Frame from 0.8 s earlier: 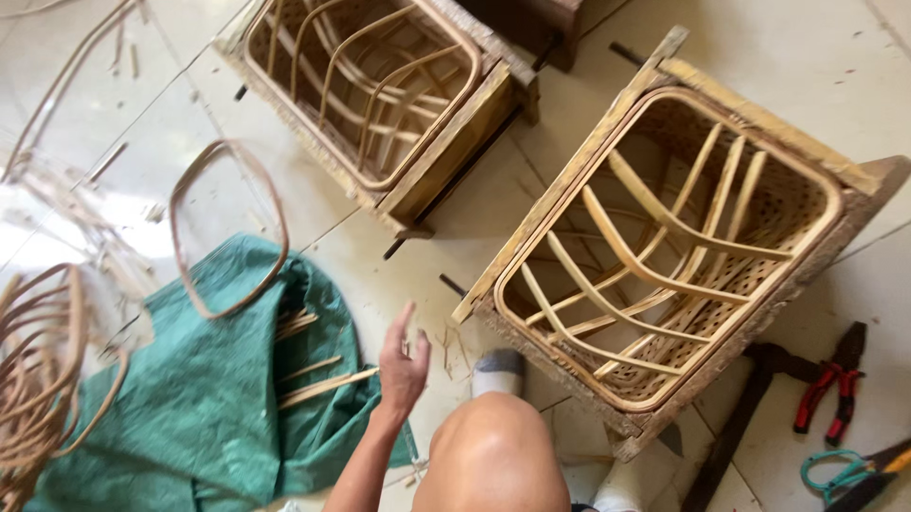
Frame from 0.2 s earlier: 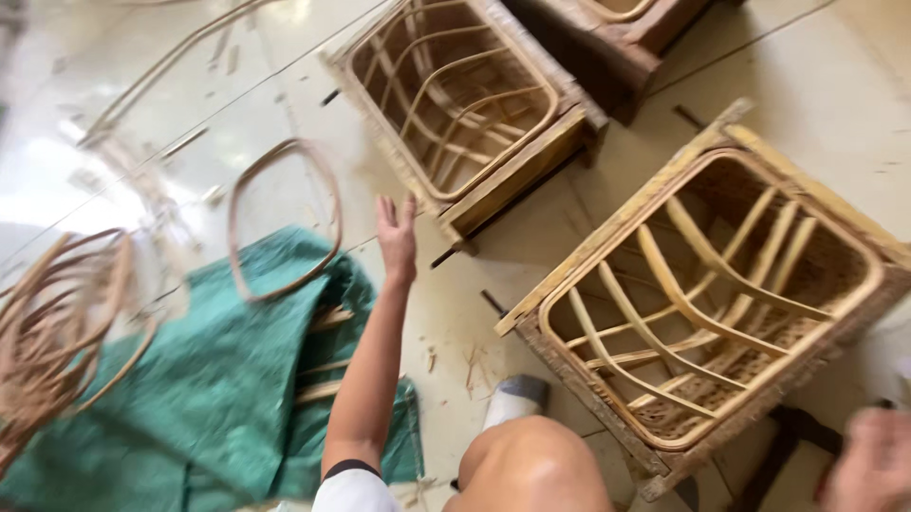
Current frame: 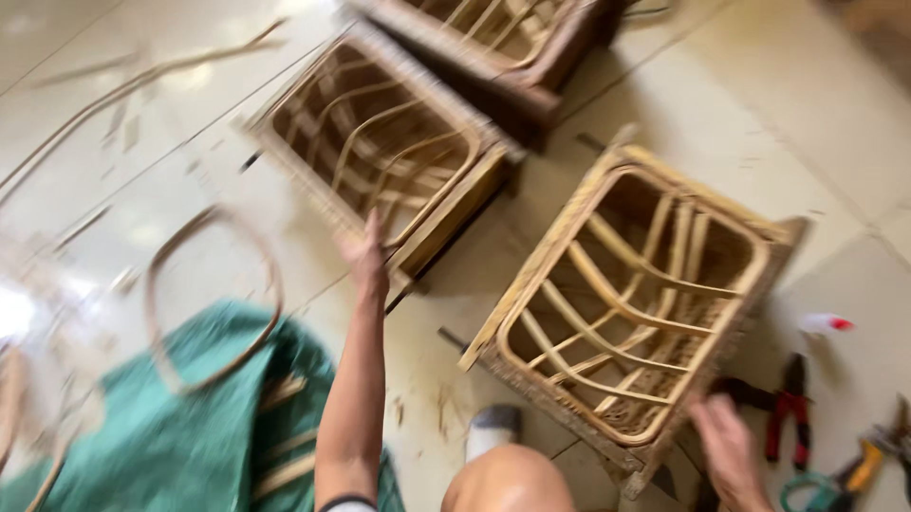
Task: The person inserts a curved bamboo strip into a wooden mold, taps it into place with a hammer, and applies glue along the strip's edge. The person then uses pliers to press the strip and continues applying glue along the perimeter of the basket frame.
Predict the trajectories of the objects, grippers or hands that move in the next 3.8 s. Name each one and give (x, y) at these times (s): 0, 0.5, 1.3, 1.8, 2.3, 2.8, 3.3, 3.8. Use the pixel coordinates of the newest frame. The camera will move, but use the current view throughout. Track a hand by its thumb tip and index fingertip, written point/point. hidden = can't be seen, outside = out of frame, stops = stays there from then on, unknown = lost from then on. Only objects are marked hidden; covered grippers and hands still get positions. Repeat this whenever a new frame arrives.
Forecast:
wooden basket mold with wide bamboo strips: (631, 303) (612, 315) (572, 287) (582, 245) (528, 285) (497, 293) (445, 299) (451, 303)
wooden basket mold with thin bamboo strips: (377, 145) (351, 115) (394, 112) stops
left hand: (371, 219)/(336, 229) (374, 188)/(333, 200) (383, 291)/(380, 279) (469, 349)/(494, 369) (374, 309)/(393, 330) (326, 349)/(309, 347) (319, 362)/(329, 350) (451, 374)/(420, 367)
right hand: (706, 404)/(717, 402) (692, 401)/(686, 399) (619, 388)/(611, 375) (698, 235)/(705, 239) (650, 373)/(657, 352) (595, 401)/(599, 370) (549, 362)/(560, 355) (573, 252)/(577, 272)

